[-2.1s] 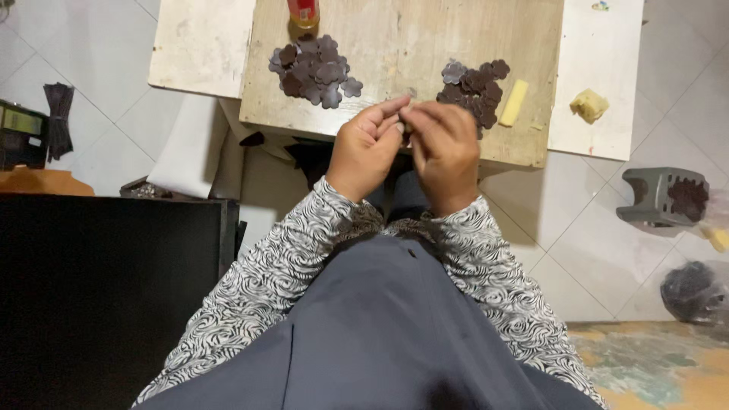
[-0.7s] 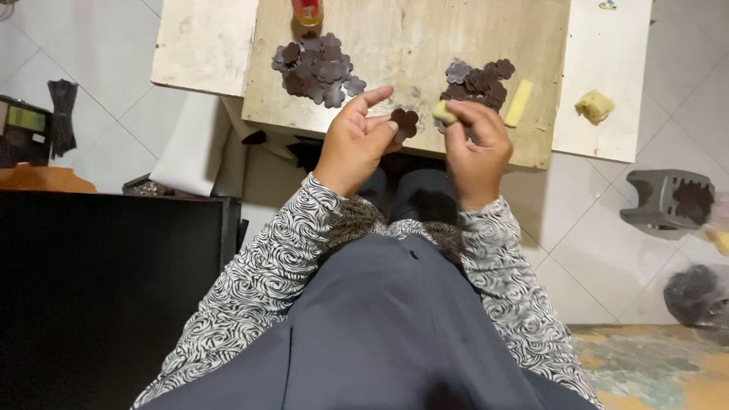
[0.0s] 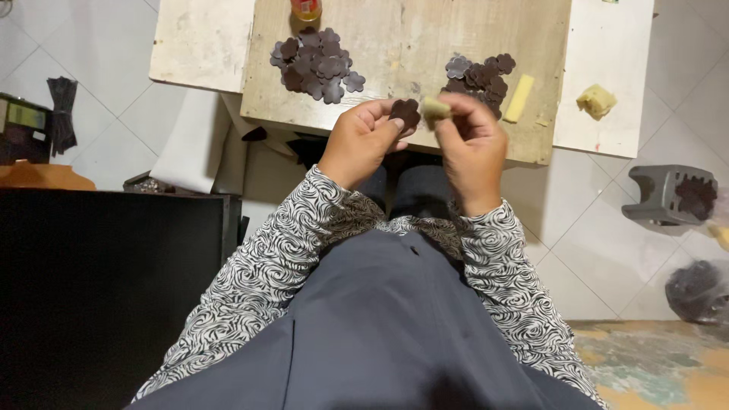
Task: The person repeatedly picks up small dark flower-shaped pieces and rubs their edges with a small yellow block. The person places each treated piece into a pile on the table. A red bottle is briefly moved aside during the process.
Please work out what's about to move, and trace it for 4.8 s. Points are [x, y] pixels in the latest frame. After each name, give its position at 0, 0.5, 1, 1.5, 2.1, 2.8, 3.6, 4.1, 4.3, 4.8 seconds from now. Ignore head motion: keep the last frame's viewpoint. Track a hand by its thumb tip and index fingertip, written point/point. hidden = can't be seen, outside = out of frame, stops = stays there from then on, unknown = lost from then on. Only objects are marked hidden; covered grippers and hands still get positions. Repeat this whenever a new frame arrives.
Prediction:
small yellow sponge block: [434, 109] [429, 110] [439, 110] [440, 102] [432, 109] [388, 118] [427, 170] [435, 166] [439, 167] [444, 171]
left hand: [397, 122]/[407, 109] [398, 126]/[409, 114] [394, 130]/[405, 117] [395, 139]/[405, 111] [388, 129]/[405, 106] [397, 131]/[402, 95] [332, 79]/[328, 67] [414, 111]/[412, 88] [451, 106]/[434, 83] [450, 91]/[440, 82]
right hand: [438, 117]/[439, 98] [436, 116]/[432, 98] [443, 113]/[440, 98] [438, 120]/[432, 107] [437, 128]/[433, 111] [406, 138]/[396, 117] [431, 167]/[429, 155] [437, 165]/[436, 152] [440, 166]/[439, 154] [446, 169]/[445, 158]

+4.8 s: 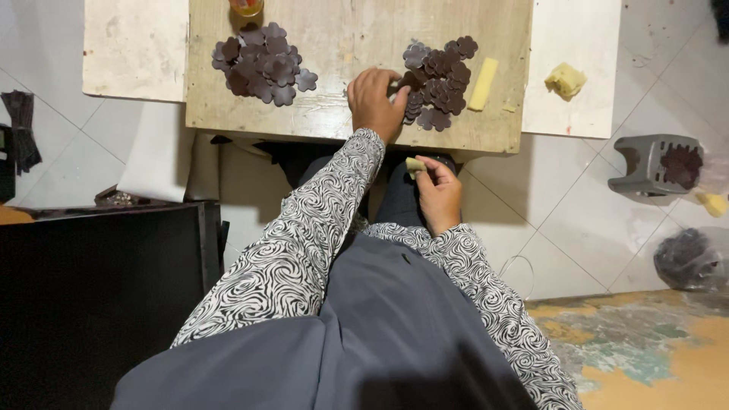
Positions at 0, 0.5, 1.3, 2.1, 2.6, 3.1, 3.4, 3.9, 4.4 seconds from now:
small yellow sponge block: [415, 165] [423, 167] [437, 167] [397, 145] [354, 122] [362, 123] [387, 121] hidden hidden
dark brown flower-shaped piece: [412, 81] [382, 75] [359, 77] [353, 102] [348, 121] [353, 113] [357, 127] [355, 132] [365, 137]
left hand: [412, 81]/[401, 72] [388, 69]/[380, 65] [365, 65]/[362, 57] [360, 125]/[378, 116] [351, 128]/[372, 107] [350, 122]/[368, 113] [350, 130]/[369, 120] [358, 138]/[377, 127] [355, 142]/[372, 127]
right hand: [416, 163]/[415, 152] [424, 168]/[423, 156] [436, 162]/[442, 148] [361, 135]/[342, 110] [378, 138]/[365, 117] [370, 149]/[359, 138] [398, 136]/[390, 124] [375, 143]/[366, 131] [395, 141]/[374, 115]

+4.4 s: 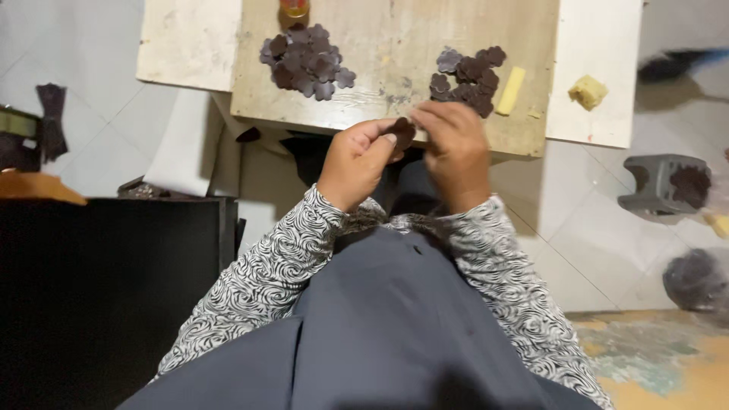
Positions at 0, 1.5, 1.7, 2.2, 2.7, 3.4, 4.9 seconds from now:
small yellow sponge block: hidden [419, 123] [406, 131] [398, 141] [407, 150] stops
dark brown flower-shaped piece: [401, 132] [394, 125] [394, 117] [396, 118] [406, 131] [403, 122] [399, 125]
left hand: [392, 136]/[408, 123] [379, 126]/[397, 128] [386, 118]/[404, 122] [387, 120]/[406, 123] [396, 135]/[399, 128] stops
right hand: [430, 135]/[415, 109] [428, 129]/[424, 113] [418, 147]/[414, 130] [408, 150]/[406, 138] [413, 149]/[410, 137] [416, 149]/[410, 135] [410, 152]/[404, 136]

